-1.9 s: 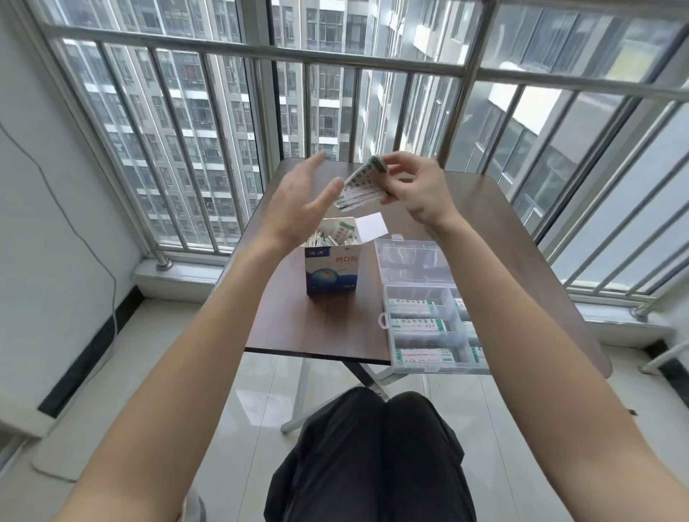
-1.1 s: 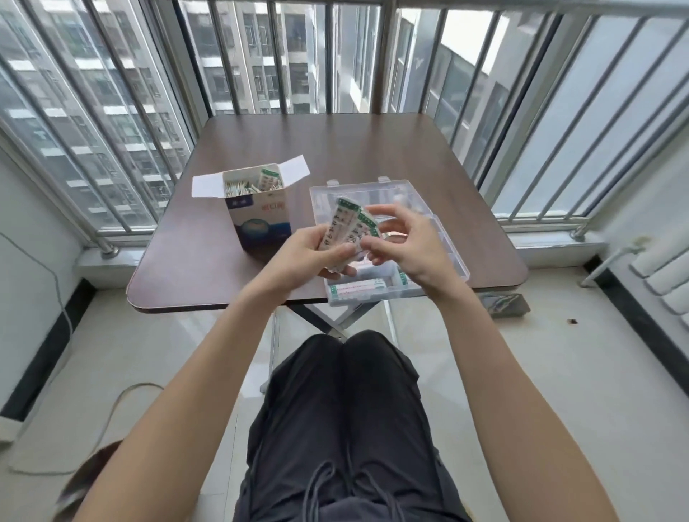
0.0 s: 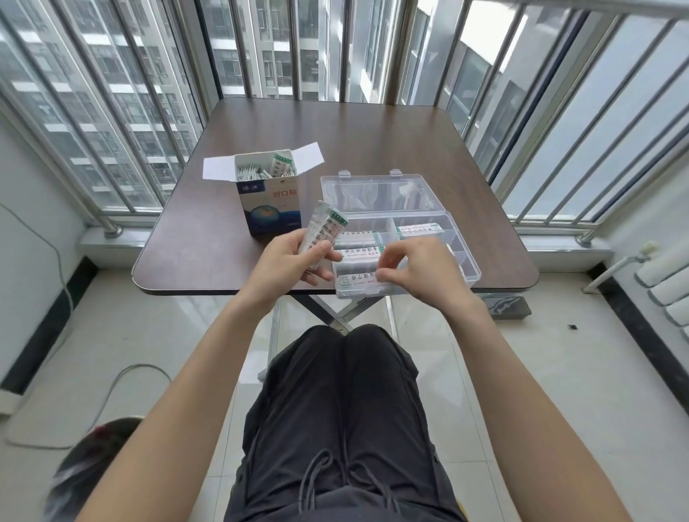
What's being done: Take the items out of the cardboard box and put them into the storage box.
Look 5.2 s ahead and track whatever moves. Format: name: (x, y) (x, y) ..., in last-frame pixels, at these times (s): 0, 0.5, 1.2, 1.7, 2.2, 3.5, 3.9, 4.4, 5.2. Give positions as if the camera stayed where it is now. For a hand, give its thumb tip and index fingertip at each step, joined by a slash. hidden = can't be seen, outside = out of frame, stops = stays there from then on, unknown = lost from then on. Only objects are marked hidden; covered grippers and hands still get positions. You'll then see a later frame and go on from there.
bunch of wrapped bandages: (323, 228) (345, 228) (327, 216) (345, 221) (366, 223) (332, 233) (356, 241) (352, 223) (362, 269)
single wrapped bandage: hidden hidden (365, 260) (364, 280) (367, 279) hidden hidden hidden hidden
left hand: (328, 240)/(334, 235) (354, 243)/(356, 236) (329, 220)/(338, 228) (342, 230)/(356, 225) (360, 227)/(370, 230) (342, 242)/(337, 228) (364, 253)/(360, 234) (342, 224)/(348, 218) (365, 267)/(368, 261)
right hand: (378, 270)/(378, 269) (374, 260)/(375, 264) (383, 247)/(390, 244) (387, 258)/(390, 260) (372, 228)/(388, 215) (371, 267)/(366, 265) (365, 243)/(377, 204) (380, 248)/(389, 250) (384, 259)/(389, 258)

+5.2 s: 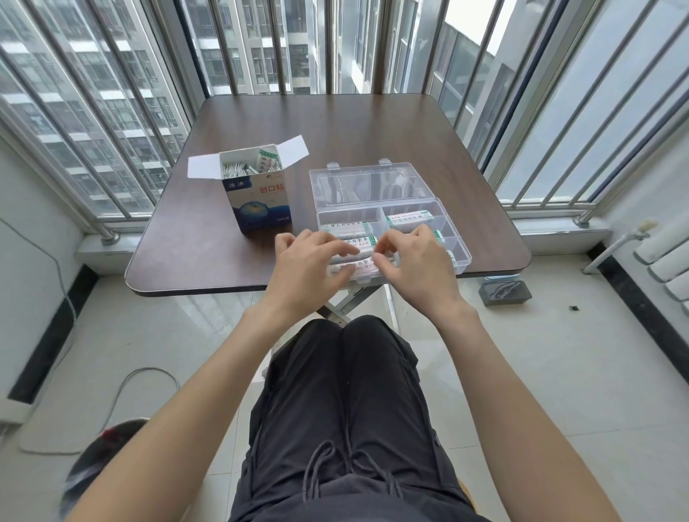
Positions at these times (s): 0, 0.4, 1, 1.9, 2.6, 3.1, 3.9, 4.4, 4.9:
bunch of wrapped bandages: hidden hidden hidden hidden hidden hidden (273, 162) (261, 134) (280, 110)
open cardboard bandage box: (256, 192) (256, 192) (256, 192) (256, 192) (256, 192) (259, 198) (261, 205) stops
left hand: (355, 257)/(357, 251) (353, 251)/(348, 251) (357, 256)/(338, 258) (363, 259)/(344, 249) (259, 196)/(221, 139) (256, 203)/(234, 154) (261, 172)/(237, 142) (259, 138)/(253, 143) (273, 124)/(281, 122)
right hand: (374, 249)/(379, 248) (382, 242)/(380, 239) (385, 247)/(382, 246) (382, 240)/(383, 238) (270, 146)/(265, 147) (264, 165)/(252, 170) (256, 128)/(263, 127) (253, 97)/(261, 100) (284, 85)/(291, 67)

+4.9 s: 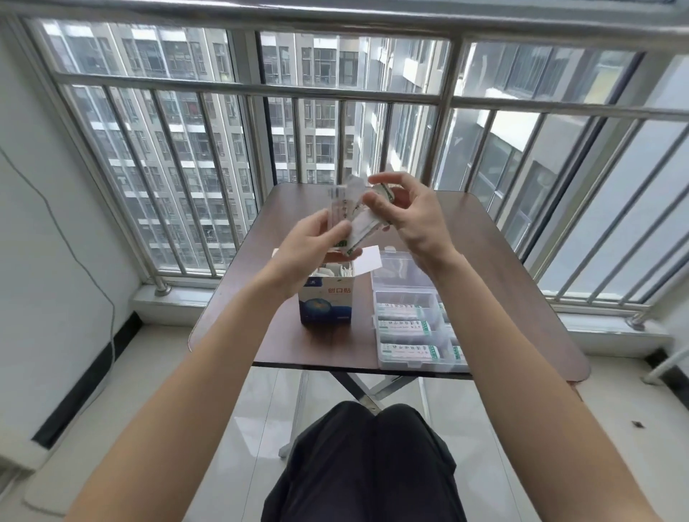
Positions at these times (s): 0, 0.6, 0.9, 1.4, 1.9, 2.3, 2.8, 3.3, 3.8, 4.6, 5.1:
bunch of wrapped bandages: (355, 215) (422, 302) (400, 298) (379, 290) (378, 293) (371, 295) (394, 301) (392, 318) (352, 296) (379, 292) (414, 301)
single wrapped bandage: hidden hidden hidden (413, 303) (423, 288) (412, 348) (409, 353) hidden hidden hidden hidden
single wrapped bandage: hidden hidden hidden hidden hidden hidden hidden (417, 277) (414, 351) stops
left hand: (348, 226)/(354, 225) (415, 316)/(415, 303) (392, 310)/(392, 302) (380, 306)/(382, 298) (375, 308)/(374, 300) (364, 305)/(361, 296) (383, 314)/(382, 305) (380, 332)/(380, 321) (345, 313)/(343, 297) (372, 310)/(371, 295) (405, 324)/(405, 309)
right hand: (363, 198)/(369, 184) (435, 310)/(444, 275) (426, 316)/(430, 291) (434, 307)/(434, 312) (446, 297)/(439, 297) (433, 336)/(428, 339) (454, 305)/(451, 314) (441, 270)/(438, 271) (435, 342)/(424, 334) (436, 326)/(427, 322) (420, 300)/(435, 289)

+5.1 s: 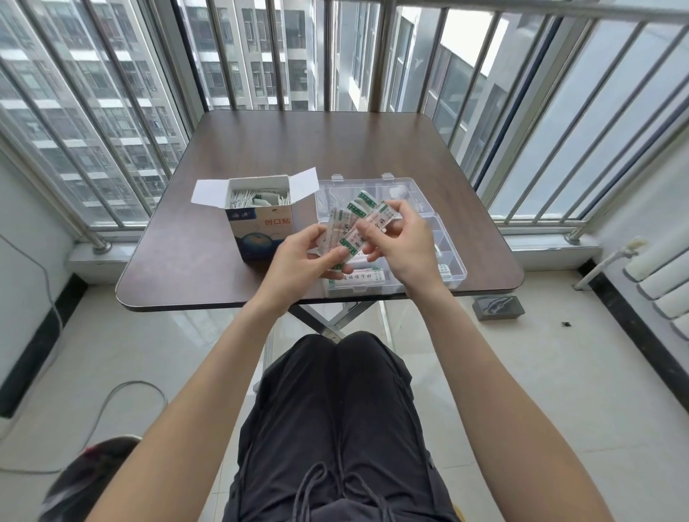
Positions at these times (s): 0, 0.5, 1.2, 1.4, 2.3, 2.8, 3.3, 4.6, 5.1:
bunch of wrapped bandages: (355, 225) (362, 229) (350, 233) (369, 241) (350, 259) (356, 266) (348, 277) (357, 271) (356, 276)
left hand: (346, 249)/(346, 234) (353, 243)/(351, 251) (335, 237)/(342, 234) (319, 229)/(324, 229) (350, 271)/(329, 251) (344, 270)/(328, 252) (314, 237)/(325, 243) (344, 256)/(349, 254) (348, 267)/(339, 260)
right hand: (361, 223)/(376, 211) (346, 226)/(369, 216) (346, 231)/(362, 203) (360, 232)/(369, 211) (361, 237)/(359, 235) (355, 264)/(361, 254) (355, 267)/(360, 264) (381, 266)/(381, 248) (368, 267)/(368, 262)

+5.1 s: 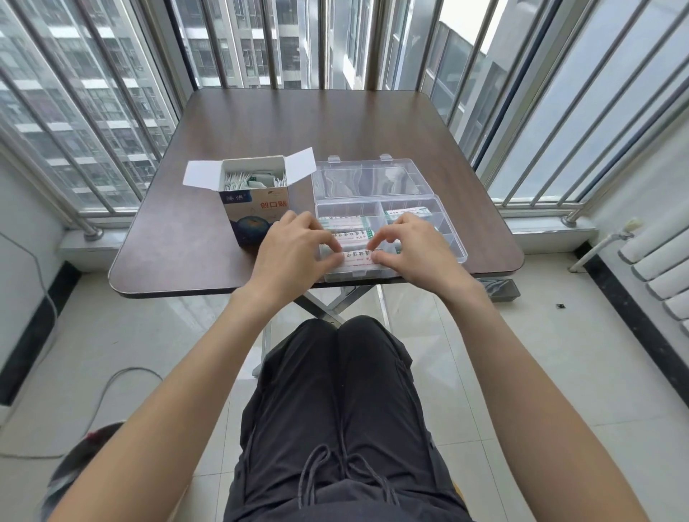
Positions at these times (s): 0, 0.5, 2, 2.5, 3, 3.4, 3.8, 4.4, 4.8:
left hand: (347, 250)/(337, 244) (353, 251)/(346, 246) (354, 255)/(342, 250) (350, 269)/(339, 257) (355, 259)/(351, 246) (353, 258)/(350, 232) (290, 201)/(286, 183) (257, 213)/(237, 161) (259, 212)/(236, 160)
right hand: (367, 251)/(367, 245) (373, 240)/(376, 240) (365, 244)/(387, 250) (363, 244)/(367, 245) (368, 239)/(369, 237) (378, 229)/(384, 223) (372, 186)/(365, 182) (257, 180)/(239, 174) (264, 171)/(253, 165)

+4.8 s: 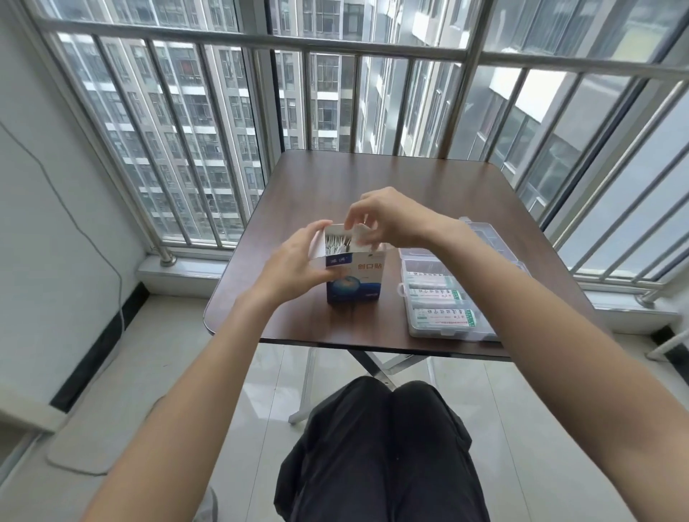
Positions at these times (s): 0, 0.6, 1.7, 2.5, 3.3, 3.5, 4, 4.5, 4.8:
bunch of wrapped bandages: hidden hidden (380, 190) (425, 221) (418, 279) (403, 280) (407, 286) (422, 284) (400, 272)
single wrapped bandage: hidden hidden hidden (400, 177) (372, 230) stops
single wrapped bandage: hidden hidden hidden hidden (460, 295) (439, 306) (437, 317) (443, 317) (443, 317)
single wrapped bandage: hidden hidden hidden hidden hidden hidden hidden (436, 300) (454, 278)
left hand: (346, 271)/(329, 221) (347, 269)/(327, 220) (372, 207)/(368, 192) (423, 181)/(411, 177) (424, 288)/(422, 272) (404, 290)/(404, 274) (408, 292)/(406, 276) (425, 290)/(422, 279) (407, 280)/(409, 275)
right hand: (357, 235)/(347, 228) (342, 216)/(349, 214) (400, 168)/(400, 172) (444, 205)/(440, 209) (476, 288)/(480, 289) (451, 296)/(459, 299) (449, 306)/(457, 307) (450, 289)/(452, 275) (474, 280)/(474, 278)

